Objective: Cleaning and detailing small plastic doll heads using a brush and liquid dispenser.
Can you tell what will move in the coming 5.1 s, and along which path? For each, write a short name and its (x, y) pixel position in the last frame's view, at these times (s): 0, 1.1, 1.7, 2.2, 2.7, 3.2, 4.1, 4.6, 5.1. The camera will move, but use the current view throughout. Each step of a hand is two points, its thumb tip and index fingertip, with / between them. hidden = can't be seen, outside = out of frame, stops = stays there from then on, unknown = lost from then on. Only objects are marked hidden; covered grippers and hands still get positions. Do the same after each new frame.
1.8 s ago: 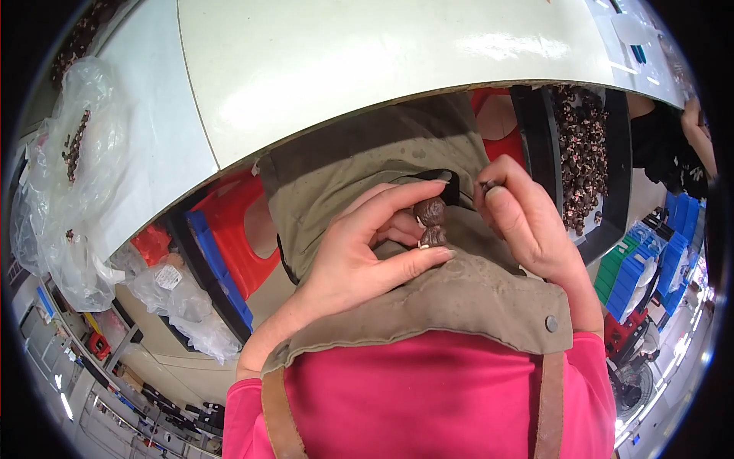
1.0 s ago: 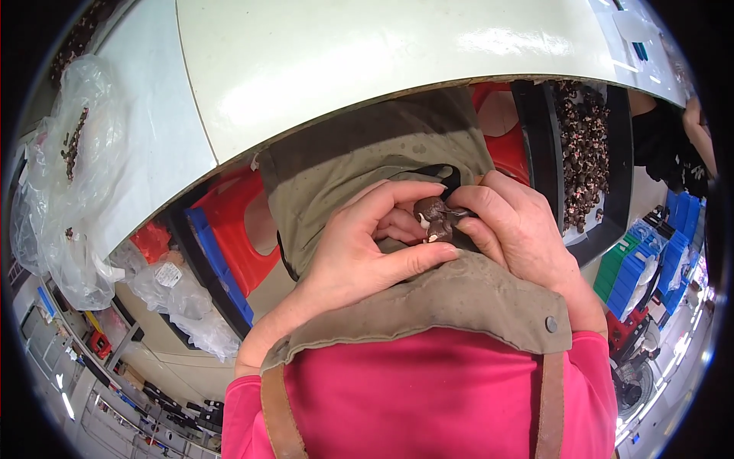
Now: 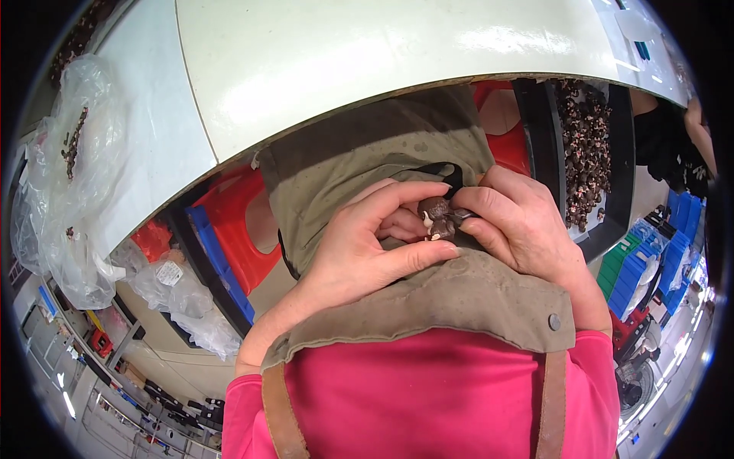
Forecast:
right hand: (465, 225)/(466, 200) (470, 225)/(462, 216) stops

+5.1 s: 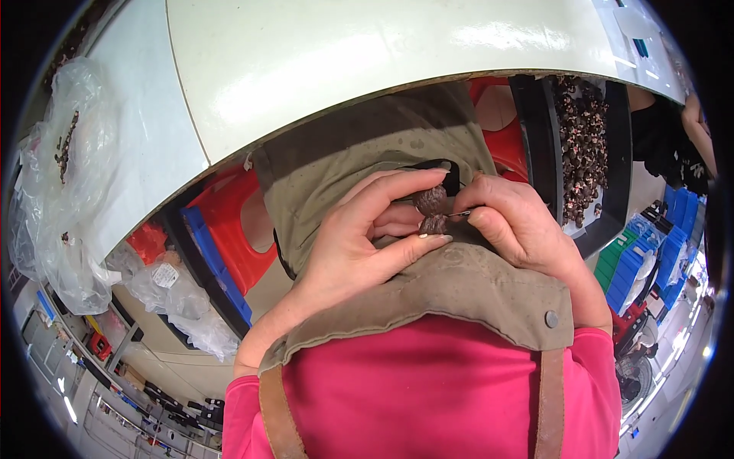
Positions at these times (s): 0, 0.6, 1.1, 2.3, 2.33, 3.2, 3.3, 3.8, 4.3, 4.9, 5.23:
left hand: (438, 241)/(438, 177) (435, 241)/(437, 177) (429, 253)/(439, 189) (434, 243)/(438, 178) (434, 243)/(438, 178) (429, 240)/(435, 175) (431, 238)/(436, 174) (432, 237)/(436, 174) (434, 239)/(438, 174) (429, 242)/(435, 172) (434, 235)/(435, 171)
right hand: (469, 218)/(461, 210) (449, 229)/(457, 209) (448, 243)/(465, 223) (454, 223)/(464, 207) (454, 223)/(464, 206) (452, 222)/(459, 207) (453, 220)/(459, 204) (457, 220)/(460, 209) (455, 220)/(461, 203) (454, 219)/(462, 206) (447, 220)/(454, 201)

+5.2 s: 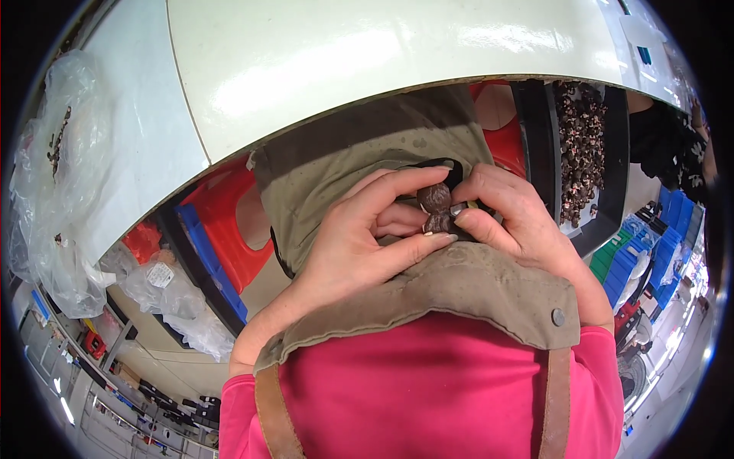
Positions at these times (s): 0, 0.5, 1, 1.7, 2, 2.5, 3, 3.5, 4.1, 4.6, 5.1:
small craft knife: (463, 208) (498, 166) (509, 160) (492, 197) (465, 215) stops
left hand: (441, 239)/(443, 174) (438, 246)/(441, 180) (436, 250)/(438, 180) (435, 244)/(437, 177) (435, 246)/(438, 176) (434, 247)/(447, 178) (431, 253)/(448, 184) (437, 250)/(453, 182) unknown
right hand: (454, 223)/(461, 204) (462, 200)/(484, 170) (466, 202)/(489, 167) (487, 200)/(480, 195) (455, 232)/(458, 214) (453, 230)/(464, 212) (450, 235)/(473, 219) (452, 239)/(470, 216) (465, 227)/(467, 215) stops

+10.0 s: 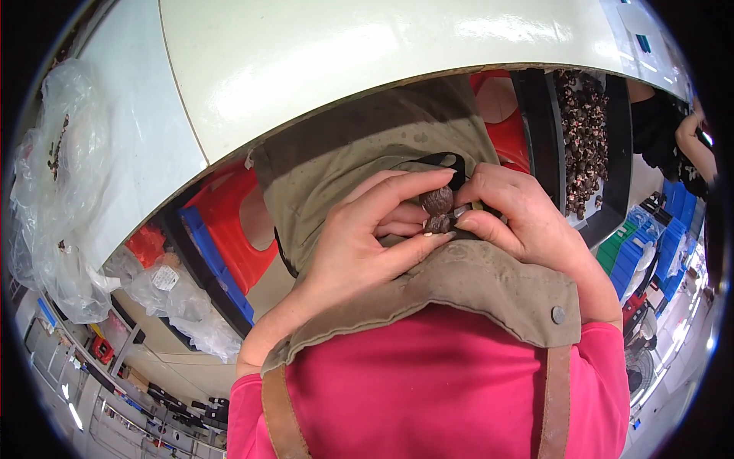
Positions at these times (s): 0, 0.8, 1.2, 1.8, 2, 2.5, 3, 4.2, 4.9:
small brown plastic doll figurine: (437, 210) (441, 209) (515, 390) (438, 198) (437, 204) (440, 202) (438, 201) (442, 198) (439, 204)
small craft knife: (464, 209) (512, 156) (504, 180) (484, 229) (530, 206) (488, 176) (480, 174) (466, 198) (467, 208)
left hand: (434, 241)/(442, 175) (448, 243)/(449, 174) (467, 391)/(533, 286) (437, 239)/(437, 163) (441, 241)/(439, 171) (444, 236)/(443, 165) (442, 234)/(442, 165) (451, 233)/(439, 167) (438, 237)/(441, 171)
right hand: (462, 222)/(468, 205) (475, 190)/(498, 165) (489, 192)/(493, 194) (474, 279)/(442, 206) (498, 226)/(483, 200) (452, 196)/(452, 168) (486, 181)/(471, 182) (464, 210)/(462, 194) (457, 227)/(455, 208)

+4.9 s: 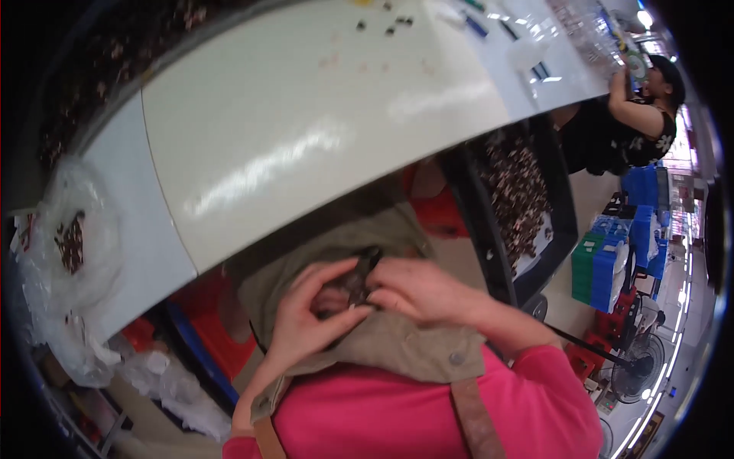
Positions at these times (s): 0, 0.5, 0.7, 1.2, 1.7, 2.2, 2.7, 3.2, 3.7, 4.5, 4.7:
left hand: (361, 310)/(353, 263) (368, 318)/(357, 267) (366, 321)/(358, 267) (371, 315)/(360, 265) (368, 318)/(364, 264) (367, 320)/(364, 264) (366, 321)/(364, 265) (367, 323)/(364, 267) (367, 324)/(364, 267) (364, 326)/(363, 272) (364, 326)/(364, 273)
right hand: (373, 301)/(372, 287) (374, 304)/(375, 291) (373, 303)/(374, 289) (375, 300)/(379, 288) (378, 300)/(385, 291) (378, 304)/(388, 294) (375, 305)/(379, 292) (373, 307)/(380, 293) (372, 308)/(387, 293) stops

